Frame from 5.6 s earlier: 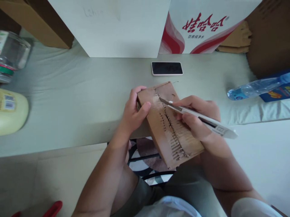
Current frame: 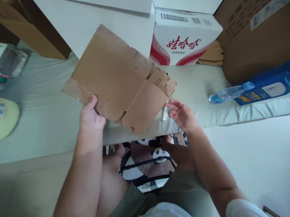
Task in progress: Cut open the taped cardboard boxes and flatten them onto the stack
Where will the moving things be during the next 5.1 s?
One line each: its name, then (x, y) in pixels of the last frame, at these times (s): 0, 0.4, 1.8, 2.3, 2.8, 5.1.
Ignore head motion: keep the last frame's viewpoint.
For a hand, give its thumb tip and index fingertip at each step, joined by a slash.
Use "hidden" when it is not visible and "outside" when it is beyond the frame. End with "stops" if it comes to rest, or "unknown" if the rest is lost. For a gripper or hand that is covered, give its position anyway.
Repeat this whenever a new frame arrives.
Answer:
small brown cardboard box: (119, 81) (142, 91) (207, 58) stops
small brown cardboard box: (39, 31) (39, 31) (39, 31) (36, 31) hidden (134, 114)
left hand: (97, 94)/(95, 89) (111, 91)/(113, 87) (102, 97)/(106, 101) (67, 101)/(72, 106) (38, 114)/(37, 118) (108, 97)/(103, 89)
right hand: (182, 102)/(173, 101) (175, 106)/(180, 112) unknown

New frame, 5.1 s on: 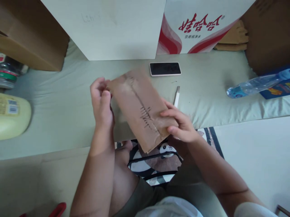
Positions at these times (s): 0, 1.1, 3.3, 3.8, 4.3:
small brown cardboard box: (141, 110) (140, 114) (137, 130) stops
white utility knife: (177, 98) (193, 108) (165, 118) (165, 117) (173, 117)
left hand: (113, 93)/(108, 84) (117, 91)/(107, 89) (132, 100)/(129, 93) stops
right hand: (166, 128)/(158, 116) (190, 108)/(183, 102) (155, 117)/(153, 113) (155, 116)/(153, 112) (160, 114)/(157, 112)

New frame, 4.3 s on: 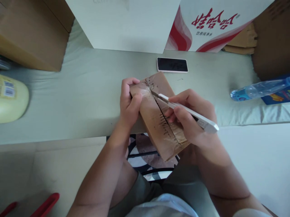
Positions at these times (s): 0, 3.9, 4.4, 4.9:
small brown cardboard box: (159, 116) (155, 92) (138, 93) (158, 111)
left hand: (141, 93)/(137, 85) (123, 91)/(120, 84) unknown
right hand: (171, 108)/(167, 106) (198, 105)/(185, 105) (195, 105)/(187, 113) (193, 103)/(188, 104)

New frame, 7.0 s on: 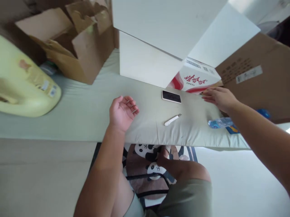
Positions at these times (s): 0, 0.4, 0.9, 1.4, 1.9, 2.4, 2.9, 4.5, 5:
small brown cardboard box: (70, 48) (70, 48) (104, 65) (157, 122) (152, 129) (148, 139) (141, 130) (133, 102) (153, 97)
left hand: (122, 95)/(129, 100) (111, 96)/(114, 99) (77, 104)/(80, 109) (128, 95)/(137, 102) (142, 97)/(143, 99) (131, 93)/(132, 108) (119, 94)/(130, 107) (116, 96)/(119, 91) (142, 101)/(143, 114)
right hand: (207, 92)/(206, 91) (116, 79)/(109, 66) (106, 75)/(108, 71) (172, 122)/(187, 107) (187, 136)/(178, 119) (179, 160)/(176, 124) (179, 137)/(184, 126) (174, 126)/(168, 115) (175, 132)/(175, 114)

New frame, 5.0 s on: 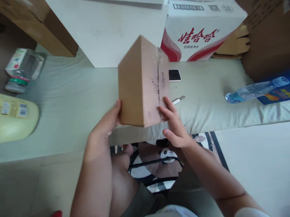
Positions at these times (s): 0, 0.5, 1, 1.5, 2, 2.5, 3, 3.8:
small brown cardboard box: (143, 83) (137, 112) (137, 121) (139, 123) (156, 124) stops
white utility knife: (177, 101) (177, 101) (177, 101) (173, 103) (205, 103) (165, 114) (157, 118) (164, 122)
left hand: (117, 96)/(129, 110) (106, 92)/(106, 90) (118, 98)/(113, 91) (121, 97)/(114, 92) (132, 103)/(129, 96) (135, 106)/(133, 96) stops
right hand: (162, 131)/(158, 107) (162, 131)/(157, 123) (160, 113)/(161, 104) (163, 112)/(165, 112) (214, 110)/(210, 108) (170, 121)/(164, 116) (166, 125)/(157, 116) (170, 127)/(160, 121)

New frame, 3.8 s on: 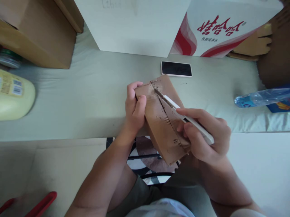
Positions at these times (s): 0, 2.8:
small brown cardboard box: (163, 119) (155, 107)
left hand: (143, 95)/(141, 85) (115, 82)/(117, 86)
right hand: (183, 123)/(173, 115) (167, 133)/(169, 121)

